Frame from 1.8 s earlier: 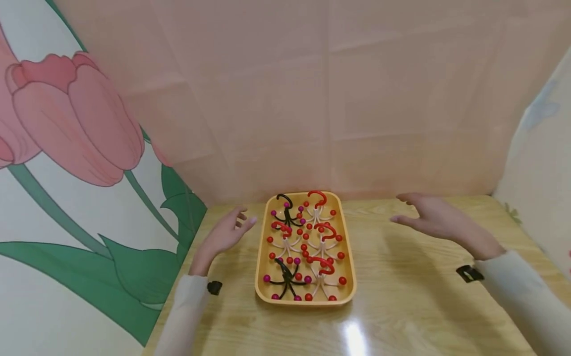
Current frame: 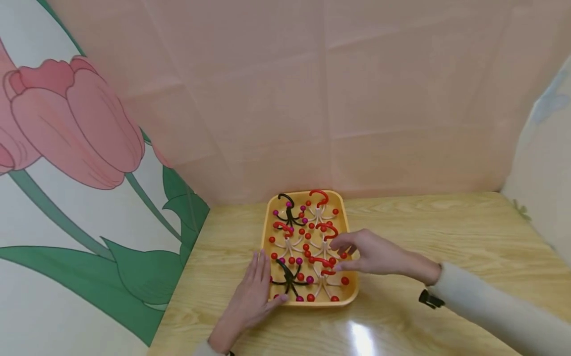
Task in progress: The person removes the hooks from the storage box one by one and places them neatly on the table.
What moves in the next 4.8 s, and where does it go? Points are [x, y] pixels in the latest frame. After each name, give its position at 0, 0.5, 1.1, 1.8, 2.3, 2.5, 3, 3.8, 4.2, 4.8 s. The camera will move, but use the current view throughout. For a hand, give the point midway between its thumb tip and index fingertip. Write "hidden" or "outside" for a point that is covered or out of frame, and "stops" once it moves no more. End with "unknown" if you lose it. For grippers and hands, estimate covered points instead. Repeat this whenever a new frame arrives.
white multi-prong hook with red handle and tips: [322, 279] [322, 279] [322, 279] [323, 278] [323, 276] [324, 274] [329, 260] [363, 235] [376, 224] [377, 215]
right hand: [342, 260] [339, 262] [341, 268] [341, 266] [342, 264] [342, 263] [351, 246] [394, 219] [405, 209] [401, 198]

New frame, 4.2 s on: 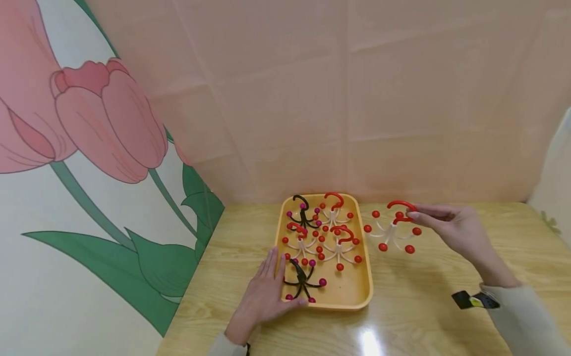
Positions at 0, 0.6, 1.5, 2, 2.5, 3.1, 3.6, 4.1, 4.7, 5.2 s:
white multi-prong hook with red handle and tips: [392, 227] [393, 219] [394, 215] stops
right hand: [423, 214] [419, 203] [416, 199] [414, 199] [413, 197] [391, 204] [361, 227] [332, 257] [311, 272] [307, 272]

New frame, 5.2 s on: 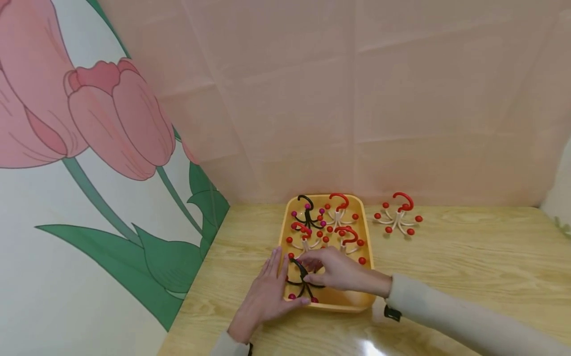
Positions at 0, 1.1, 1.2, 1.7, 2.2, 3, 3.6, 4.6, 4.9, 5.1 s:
black multi-prong hook with magenta tips: [304, 278] [304, 279] [304, 279] [307, 276] [316, 262] [355, 244] [402, 227] [452, 219] stops
right hand: [311, 271] [311, 268] [311, 268] [313, 265] [328, 251] [378, 227] [434, 211] [484, 203] [481, 202] [477, 201]

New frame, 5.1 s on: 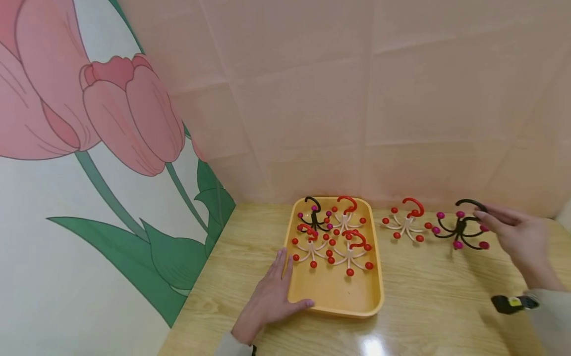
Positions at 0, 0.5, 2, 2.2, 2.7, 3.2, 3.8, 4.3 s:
right hand: [490, 209] [486, 211] [493, 208] [486, 204] [450, 210] [402, 220] [377, 230] [367, 238]

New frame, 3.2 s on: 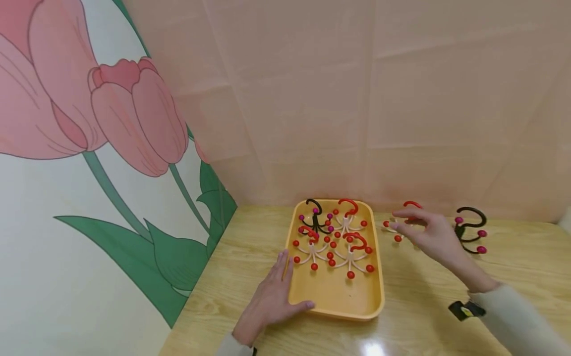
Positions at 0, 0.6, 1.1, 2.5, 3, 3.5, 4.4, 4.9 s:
white multi-prong hook with red handle and tips: [351, 256] [351, 256] [351, 256] [350, 256] [352, 250] [370, 243] [408, 248] [412, 255]
right hand: [403, 223] [378, 232] [368, 240] [368, 241] [374, 236] [399, 227] [439, 232] [438, 237]

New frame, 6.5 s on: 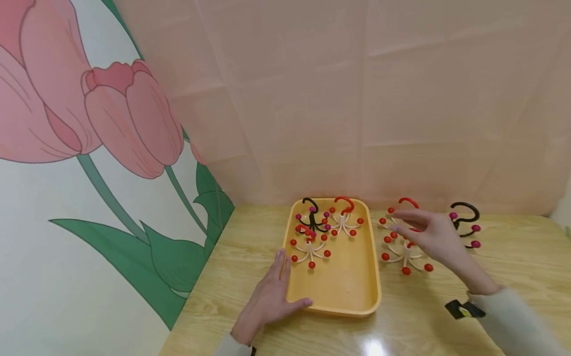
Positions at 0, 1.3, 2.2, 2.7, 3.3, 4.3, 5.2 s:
white multi-prong hook with red handle and tips: [310, 247] [310, 247] [309, 246] [310, 246] [309, 246] [321, 236] [400, 255]
right hand: [403, 223] [325, 233] [319, 231] [320, 232] [319, 231] [339, 220] [432, 236]

